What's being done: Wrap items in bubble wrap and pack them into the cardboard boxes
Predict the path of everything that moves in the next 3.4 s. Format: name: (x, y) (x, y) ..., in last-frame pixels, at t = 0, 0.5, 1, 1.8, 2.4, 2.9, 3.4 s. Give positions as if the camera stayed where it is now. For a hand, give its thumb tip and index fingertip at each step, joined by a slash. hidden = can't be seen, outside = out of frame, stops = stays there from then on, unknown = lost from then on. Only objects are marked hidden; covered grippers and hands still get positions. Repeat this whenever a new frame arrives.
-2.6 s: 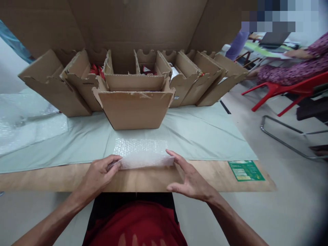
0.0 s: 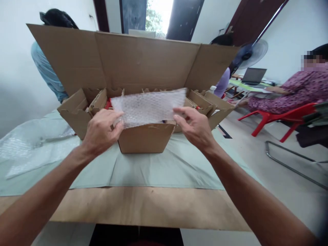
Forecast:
small bubble wrap sheet: (149, 109) (144, 122) (143, 123) (134, 102) stops
cardboard box with white contents: (146, 135) (146, 135) (146, 135) (144, 132) (144, 131) (124, 135) (133, 138)
left hand: (120, 123)/(122, 119) (125, 120)/(120, 120) (124, 113)/(122, 112) (124, 128)/(121, 118) (125, 131)/(123, 123) (98, 141)/(98, 137) (104, 147)/(104, 136)
right hand: (177, 118)/(172, 115) (161, 127)/(166, 122) unknown

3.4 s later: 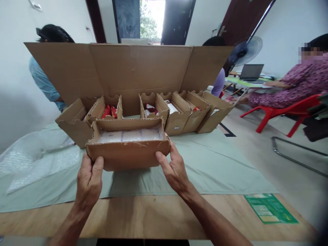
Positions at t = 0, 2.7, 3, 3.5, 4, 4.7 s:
cardboard box with white contents: (129, 146) (129, 109) stops
cardboard box with red packets: (105, 109) (105, 109) (95, 117) (102, 124) (146, 155) (149, 138)
left hand: (100, 157)/(100, 146) (117, 142)/(122, 140) (104, 142)/(110, 142) (93, 140)/(92, 140) (99, 137)/(103, 139) (130, 152)/(129, 144)
right hand: (159, 152)/(163, 133) (121, 136)/(117, 122) (115, 122)/(112, 123) (122, 129)/(117, 130) (184, 140)/(180, 129) (168, 152)/(167, 146)

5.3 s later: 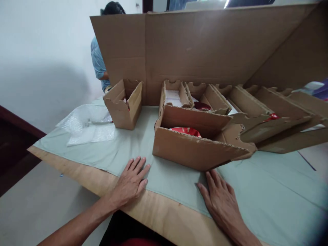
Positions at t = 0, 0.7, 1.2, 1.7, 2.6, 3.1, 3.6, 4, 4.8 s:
cardboard box with red packets: (195, 139) (195, 139) (195, 139) (195, 139) (195, 139) (195, 139) (195, 139) (195, 139) (182, 135)
long bubble wrap sheet: (93, 135) (98, 134) (164, 175) (177, 188) (172, 181) (173, 195) (173, 198) (171, 200) (170, 199)
left hand: (144, 180)/(151, 167) (89, 138)/(88, 140) (151, 180)/(144, 185) (163, 190)/(158, 193) (139, 166)/(132, 171) (133, 167)/(120, 177) unknown
right hand: (200, 182)/(202, 171) (203, 204)/(202, 187) unknown

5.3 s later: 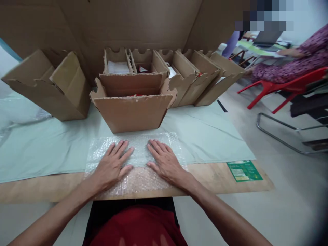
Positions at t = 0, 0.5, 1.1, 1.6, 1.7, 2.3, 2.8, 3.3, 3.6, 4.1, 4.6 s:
long bubble wrap sheet: (136, 163) (135, 165) (136, 164) (143, 157) (142, 157) (141, 159) (149, 190) (141, 160) (139, 154) (137, 155) (137, 150)
left hand: (130, 164)/(131, 148) (129, 164)/(132, 149) (118, 196)/(124, 171) (96, 164)/(96, 163) (98, 161)/(97, 160) (97, 156)/(92, 160) (135, 136)/(138, 135) (127, 177)/(131, 156) (130, 175)/(134, 164) (133, 180)/(134, 170) (128, 157)/(130, 152)
right hand: (151, 160)/(149, 144) (156, 154)/(155, 141) (188, 179)/(178, 173) (190, 152)/(188, 152) (187, 151)/(185, 149) (182, 157)/(182, 157) (165, 240)/(154, 214) (165, 167)/(152, 161) (148, 154)/(152, 142) (147, 177)/(139, 171) (146, 153)/(142, 144)

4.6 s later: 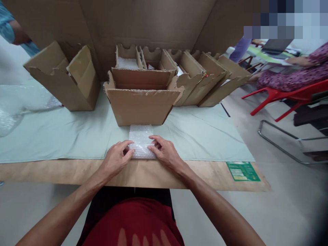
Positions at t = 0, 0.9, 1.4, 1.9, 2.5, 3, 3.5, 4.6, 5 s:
cardboard box with red packets: (142, 98) (142, 98) (142, 98) (142, 98) (143, 95) (143, 94) (144, 93) (108, 86) (121, 120)
long bubble wrap sheet: (141, 143) (139, 142) (143, 149) (165, 139) (155, 49) (153, 85) (123, 114) stops
left hand: (133, 149)/(135, 145) (132, 140)/(130, 134) (140, 154)/(143, 148) (126, 109)/(128, 91) (118, 109)/(126, 105) (119, 109)/(126, 107) (115, 105)/(113, 86) (88, 115)/(79, 103) (100, 153)/(85, 136)
right hand: (150, 146)/(147, 138) (148, 149)/(142, 142) (149, 155)/(148, 142) (172, 134)/(171, 133) (168, 73)/(168, 70) (159, 93)/(160, 93) (176, 85)/(176, 85) (154, 110)/(154, 108) (153, 125)/(153, 121)

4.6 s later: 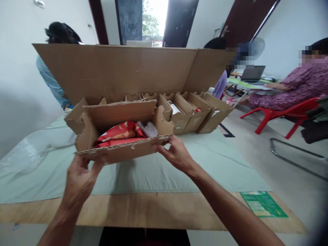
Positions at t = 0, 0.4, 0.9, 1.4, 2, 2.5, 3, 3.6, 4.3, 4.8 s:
cardboard box with red packets: (123, 134) (130, 157) (100, 156) (114, 156) (120, 148) (113, 135) (112, 122) (114, 117) stops
cardboard box with red and pink packets: (78, 113) (78, 113) (78, 113) (78, 113) (78, 113) (78, 113) (78, 113) (78, 113) (94, 163) (104, 163)
left hand: (107, 156)/(99, 145) (111, 188)/(99, 171) (118, 205)/(100, 186) (99, 178)/(85, 166) (106, 156)/(103, 145) (99, 141)/(103, 134) (114, 144)/(101, 133) (91, 129)/(80, 115) (124, 165)/(128, 161) (59, 157)/(73, 150)
right hand: (156, 147)/(156, 144) (156, 159)/(156, 155) (128, 138)/(126, 124) (149, 181)/(145, 158) (136, 169)/(137, 153) (129, 156)/(132, 150) (129, 150)/(127, 143) (130, 149)/(126, 145) (135, 151)/(131, 148) (135, 201)/(139, 164)

